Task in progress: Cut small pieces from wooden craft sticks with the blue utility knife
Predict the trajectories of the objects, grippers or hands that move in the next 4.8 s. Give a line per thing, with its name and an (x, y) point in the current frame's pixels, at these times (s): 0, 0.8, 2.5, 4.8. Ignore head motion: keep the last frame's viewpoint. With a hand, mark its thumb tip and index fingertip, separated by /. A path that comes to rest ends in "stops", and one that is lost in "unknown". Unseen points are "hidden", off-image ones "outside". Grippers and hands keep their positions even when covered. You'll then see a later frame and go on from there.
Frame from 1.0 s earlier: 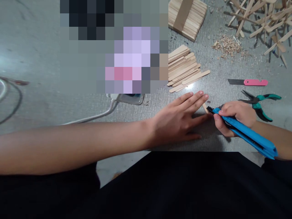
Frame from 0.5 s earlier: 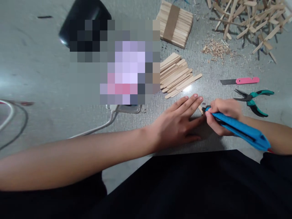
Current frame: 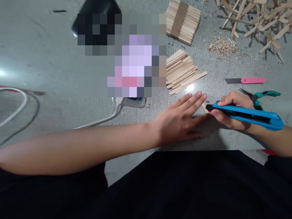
blue utility knife: (245, 116) (244, 120) (247, 108) (245, 105)
right hand: (212, 114)/(221, 111) (213, 122)/(219, 112) (221, 108)/(224, 105) (219, 105)/(221, 100)

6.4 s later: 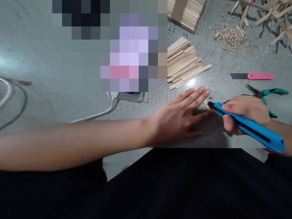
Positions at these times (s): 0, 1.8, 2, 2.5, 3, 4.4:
blue utility knife: (246, 127) hidden (230, 79) (221, 74) (221, 77) hidden
wooden craft stick: (207, 104) (202, 96) stops
left hand: (201, 133)/(213, 111) (198, 124)/(210, 101) stops

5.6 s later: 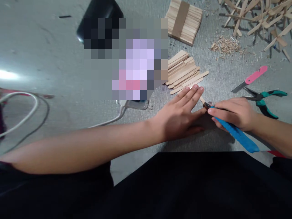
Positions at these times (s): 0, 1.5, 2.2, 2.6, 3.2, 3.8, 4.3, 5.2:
blue utility knife: (230, 128) (226, 130) (225, 123) (231, 136) (226, 134) (224, 135) (222, 136) (238, 132)
wooden craft stick: (203, 101) (203, 101) (213, 87) (205, 105) stops
left hand: (200, 128)/(208, 107) (203, 127)/(206, 107) (202, 129)/(210, 107) (201, 131)/(210, 110) (202, 130)/(205, 112) (201, 128)/(201, 114) (201, 128)/(201, 114) (201, 130)/(206, 111)
right hand: (213, 118)/(210, 112) (210, 122)/(206, 112) (213, 111)/(212, 99) (213, 126)/(209, 115) (212, 126)/(206, 119) (214, 121)/(205, 120) (212, 125)/(203, 121) (213, 124)/(208, 112)

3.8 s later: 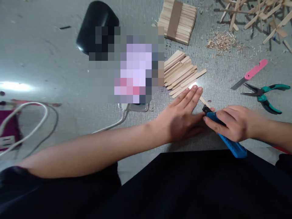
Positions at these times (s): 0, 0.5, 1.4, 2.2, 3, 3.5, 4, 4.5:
blue utility knife: (225, 133) (223, 133) (239, 129) (221, 135) (229, 135) (229, 135) (222, 134) (241, 127)
left hand: (202, 126)/(202, 112) (202, 126)/(201, 113) (202, 129)/(207, 110) (203, 126)/(202, 112) (202, 128)/(204, 113) (202, 128)/(203, 113) (200, 127)/(201, 114) (199, 129)/(210, 110)
right hand: (215, 119)/(206, 118) (213, 123)/(204, 120) (213, 122)/(207, 111) (213, 124)/(203, 119) (212, 127)/(206, 118) (212, 126)/(205, 118) (212, 124)/(203, 120) (216, 120)/(211, 109)

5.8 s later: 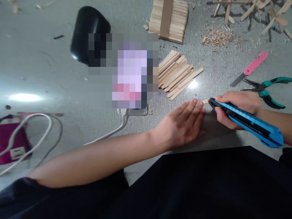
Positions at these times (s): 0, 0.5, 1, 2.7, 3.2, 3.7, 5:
blue utility knife: (245, 122) (247, 111) (253, 117) (249, 120) (250, 115) (251, 111) hidden
left hand: (206, 131)/(204, 111) (206, 131)/(204, 112) (200, 111)/(199, 97) (201, 107)/(201, 108) (201, 105)/(203, 111) (199, 104)/(201, 111) (197, 103)/(201, 108)
right hand: (217, 107)/(215, 105) (217, 105)/(217, 102) (221, 112)/(219, 102) (219, 113)/(216, 100) unknown

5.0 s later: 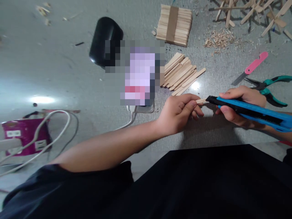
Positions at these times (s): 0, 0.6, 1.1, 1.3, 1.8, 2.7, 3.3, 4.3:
blue utility knife: hidden (251, 101) (250, 107) (250, 106) (250, 105) (249, 104) (251, 102) (250, 107)

